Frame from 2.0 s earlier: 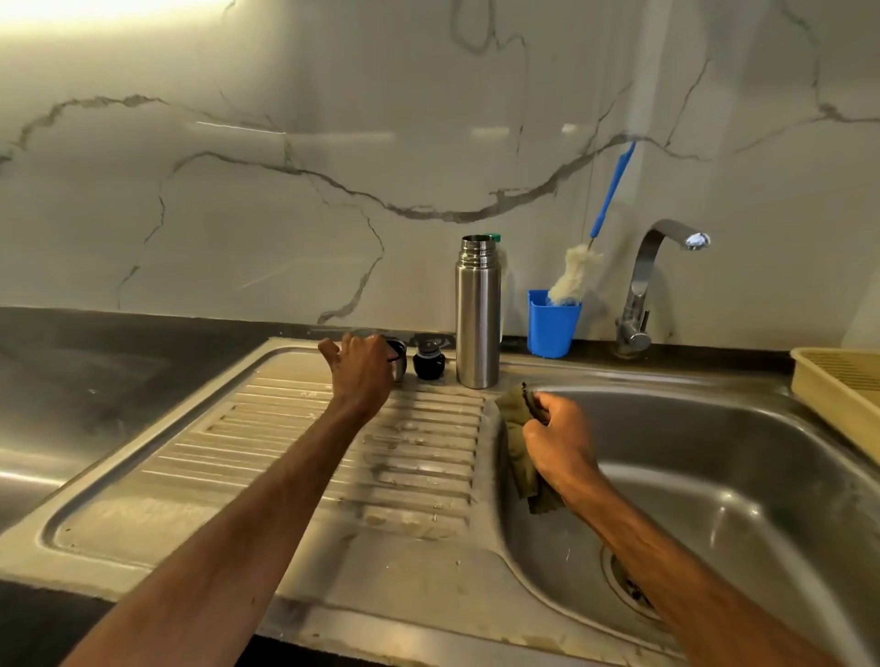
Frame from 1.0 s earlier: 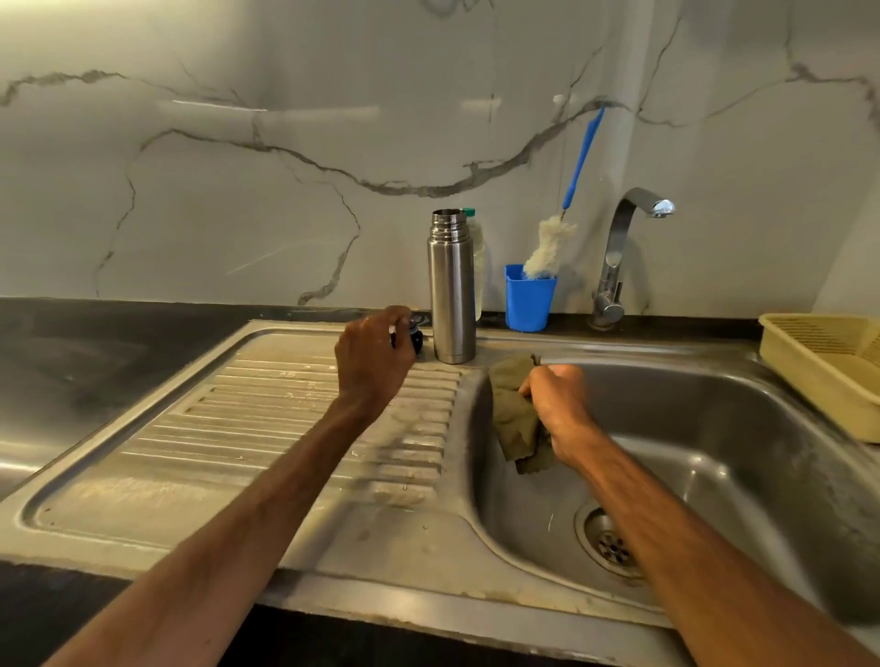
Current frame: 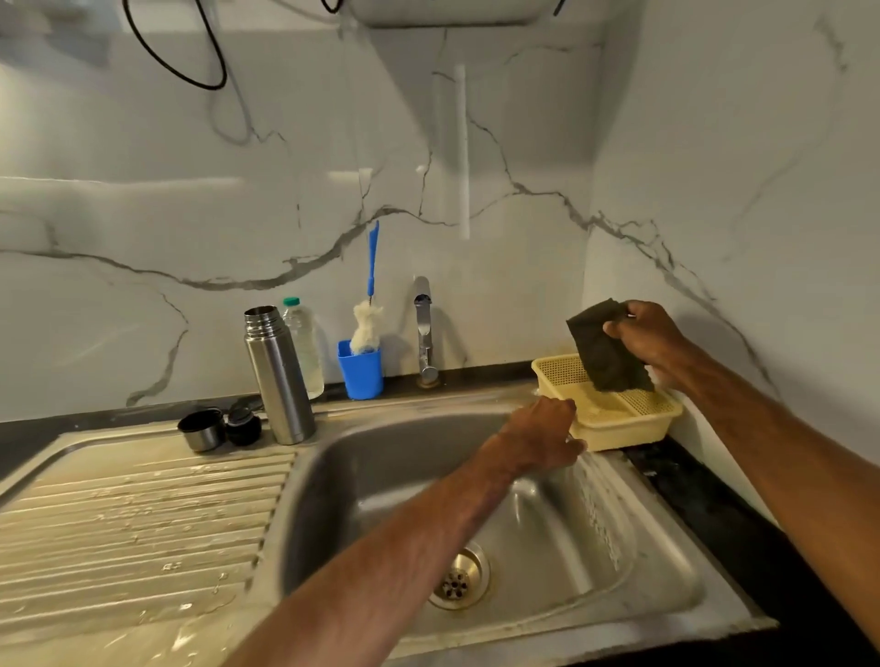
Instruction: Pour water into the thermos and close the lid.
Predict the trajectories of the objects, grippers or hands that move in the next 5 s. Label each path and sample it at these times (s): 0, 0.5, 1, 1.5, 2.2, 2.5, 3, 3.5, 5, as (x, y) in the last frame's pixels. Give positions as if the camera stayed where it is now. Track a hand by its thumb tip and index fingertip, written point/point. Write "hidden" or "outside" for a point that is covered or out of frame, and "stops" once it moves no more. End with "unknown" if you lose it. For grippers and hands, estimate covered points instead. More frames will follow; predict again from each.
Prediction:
olive green cloth: (606, 348) (592, 394) (602, 401) stops
clear plastic water bottle: (304, 351) (304, 351) (304, 351) (304, 351) (306, 330) (308, 321) (309, 305) (321, 275) (391, 475)
green bottle cap: (291, 301) (291, 301) (291, 301) (291, 301) (291, 301) (286, 302) (318, 258) (319, 197) (369, 408)
left hand: (581, 443)/(565, 413) (577, 451)/(568, 412) (527, 444)/(518, 407) (277, 420)/(287, 409) (249, 413)/(246, 397) (251, 417)/(242, 405) (258, 419)/(247, 401) (248, 374)/(235, 354) (394, 397)/(364, 402)
right hand: (607, 322)/(607, 314) (590, 376)/(598, 367) (536, 368)/(517, 368) (327, 360)/(328, 346) (289, 321)/(304, 314) (290, 331)/(304, 330) (293, 291)/(323, 280) (294, 248)/(339, 221) (347, 469)/(370, 436)

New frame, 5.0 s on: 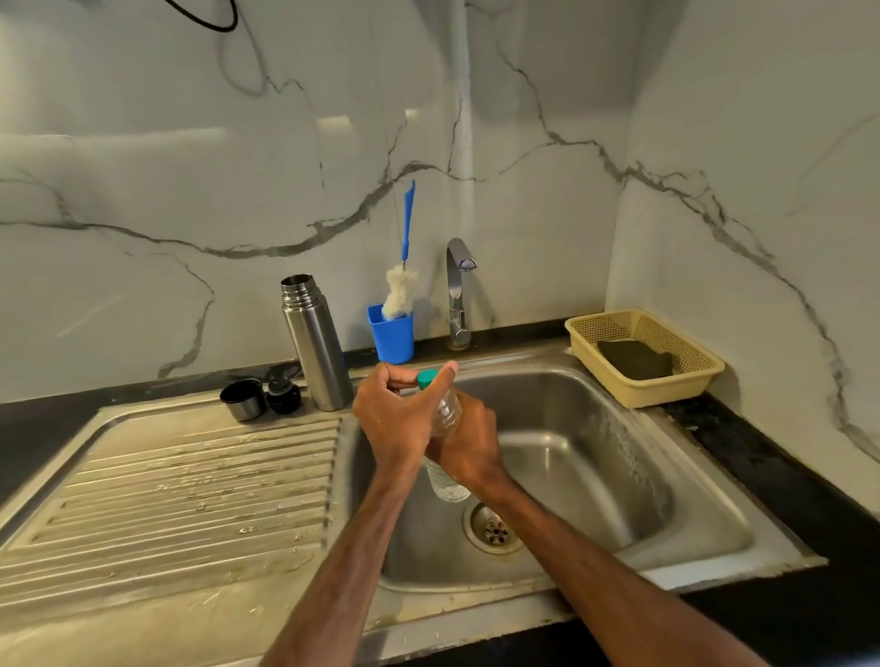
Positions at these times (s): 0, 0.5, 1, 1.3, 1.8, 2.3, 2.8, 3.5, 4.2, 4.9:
steel thermos body: (316, 344) (316, 344) (316, 344) (316, 344) (316, 344) (316, 344) (349, 335) (435, 448) (433, 456) (427, 457)
clear plastic water bottle: (444, 439) (441, 446) (430, 459) (432, 461) (434, 461) (436, 456) (460, 442) (501, 388) (525, 378) (521, 357)
green bottle cap: (428, 377) (412, 375) (294, 468) (291, 475) (286, 487) stops
left hand: (451, 365)/(419, 371) (430, 359)/(404, 373) (313, 463)/(307, 468) (299, 462)/(292, 486) (268, 474)/(279, 461) (349, 310)/(276, 295) (374, 325)/(328, 287) (465, 459)/(427, 400) (462, 463)/(424, 406) (457, 459)/(419, 409)
right hand: (403, 435)/(422, 402) (402, 441)/(423, 422) (397, 459)/(415, 433) (399, 461)/(415, 433) (400, 463)/(417, 433) (406, 453)/(419, 436) (427, 435)/(446, 418) (494, 419)/(498, 365) (501, 409)/(493, 352) (508, 384)/(492, 334)

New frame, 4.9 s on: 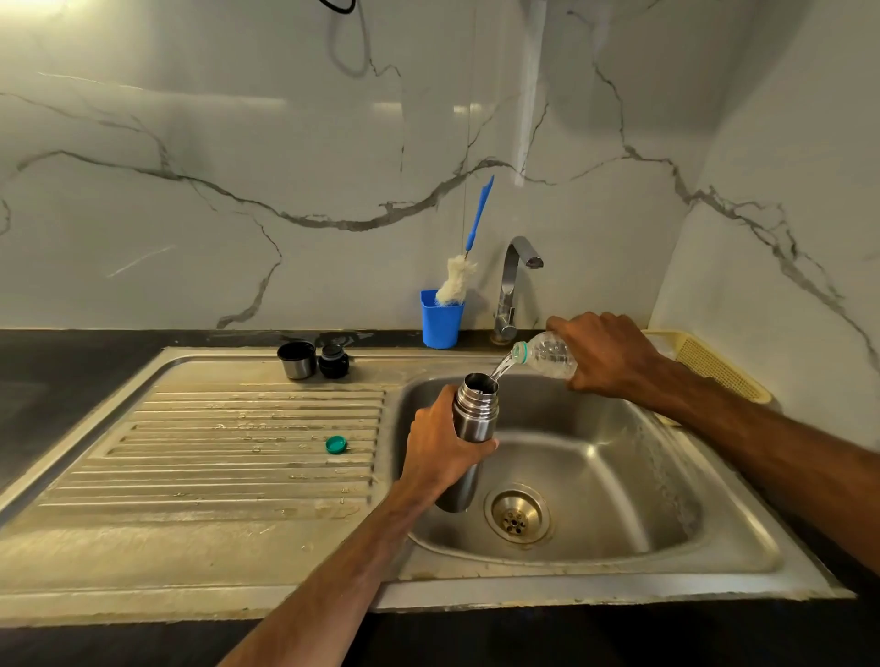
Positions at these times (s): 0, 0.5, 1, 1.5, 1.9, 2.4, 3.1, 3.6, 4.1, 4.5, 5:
clear plastic water bottle: (577, 358) (586, 351) (586, 341) (591, 331) (592, 324) (594, 319) (595, 310) (598, 304) (598, 300) (596, 296) (591, 284)
right hand: (561, 381)/(551, 332) (563, 379)/(554, 328) (568, 368)/(557, 319) (572, 355)/(560, 307) (569, 348)/(557, 298) (571, 341)/(558, 294) (556, 338)/(550, 285) (550, 332)/(549, 283) (554, 327)/(545, 278) (548, 326)/(541, 275) (551, 311)/(531, 265)

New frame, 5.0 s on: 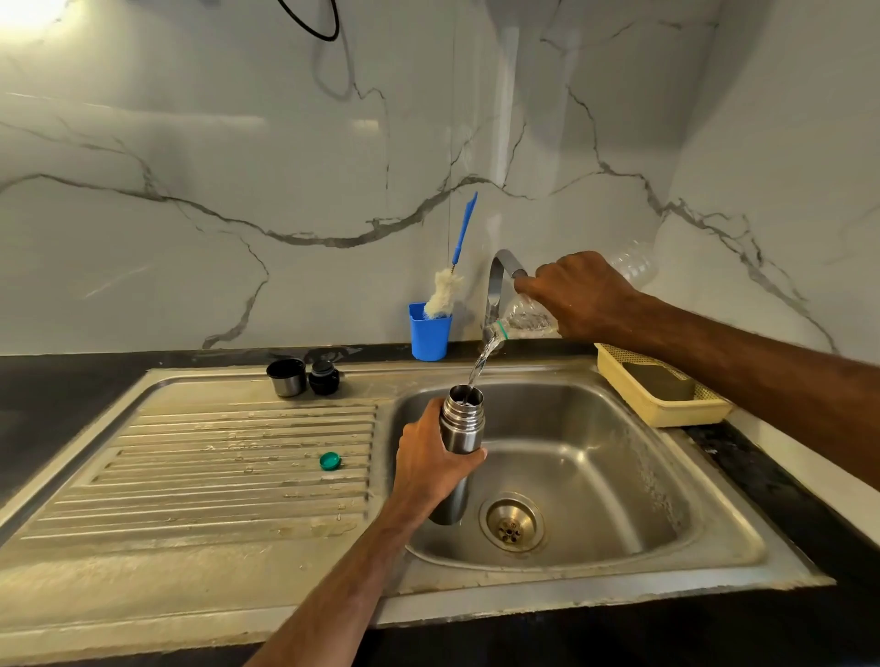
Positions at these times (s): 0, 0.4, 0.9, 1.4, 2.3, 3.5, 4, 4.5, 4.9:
steel thermos body: (459, 450) (460, 450) (461, 449) (459, 452) (415, 363) (377, 331) stops
clear plastic water bottle: (575, 294) (558, 287) (515, 303) (479, 319) (495, 422) (466, 436) (468, 446) (454, 452) (457, 457)
green bottle cap: (330, 461) (330, 461) (330, 461) (330, 461) (330, 461) (330, 461) (330, 461) (329, 457) (340, 438)
left hand: (487, 456)/(457, 403) (489, 454)/(457, 401) (491, 453)/(457, 400) (490, 452)/(455, 399) (442, 356)/(405, 320) (397, 319)/(363, 294) (398, 328)/(357, 307) (355, 463)/(342, 457) (352, 446)/(353, 434)
right hand: (538, 321)/(517, 277) (533, 316)/(506, 283) (498, 330)/(481, 314) (493, 338)/(461, 329) (461, 413)/(478, 396) (432, 442)/(447, 418) (429, 445)/(446, 418) (413, 464)/(433, 428) (415, 465)/(433, 428)

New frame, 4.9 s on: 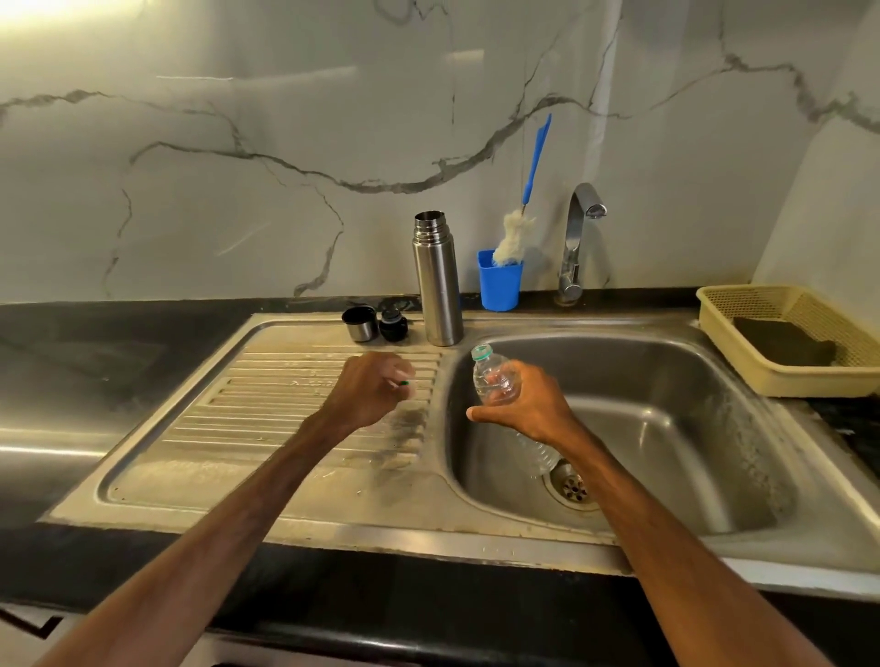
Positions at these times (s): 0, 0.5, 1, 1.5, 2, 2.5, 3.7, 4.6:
clear plastic water bottle: (513, 410) (522, 402) (531, 398) (554, 418) (510, 394) (488, 238) (459, 262) (460, 253)
green bottle cap: (400, 382) (495, 335) (498, 333) (503, 327) (509, 321) (504, 170) (442, 206) (457, 204)
left hand: (410, 391)/(411, 379) (497, 332)/(487, 325) (514, 336)/(508, 324) (526, 329)/(535, 316) (509, 329)/(521, 315) (430, 308)/(431, 294) (418, 323)/(418, 310) (414, 321)/(413, 309)
right hand: (468, 414)/(491, 379) (475, 401)/(497, 369) (482, 395)/(507, 368) (520, 410)/(506, 387) (511, 400)/(497, 363) (476, 226)/(503, 199) (442, 243)/(457, 221) (467, 241)/(473, 211)

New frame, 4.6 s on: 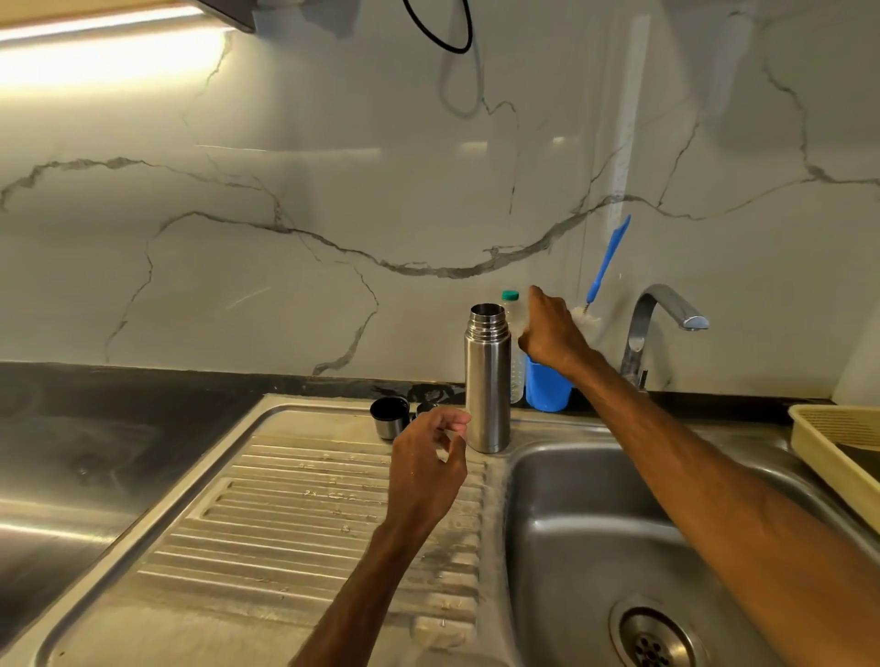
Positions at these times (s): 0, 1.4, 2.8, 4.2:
steel thermos body: (487, 378) (587, 458) (619, 514) (583, 545)
black thermos stopper: (424, 410) (442, 404) (598, 423) (545, 440)
left hand: (464, 431)/(464, 416) (439, 427)/(447, 412) (629, 461)/(613, 405) (558, 475)/(540, 402)
right hand: (522, 337)/(530, 305) (552, 485)/(584, 431) (579, 535)/(609, 481) (554, 570)/(567, 506)

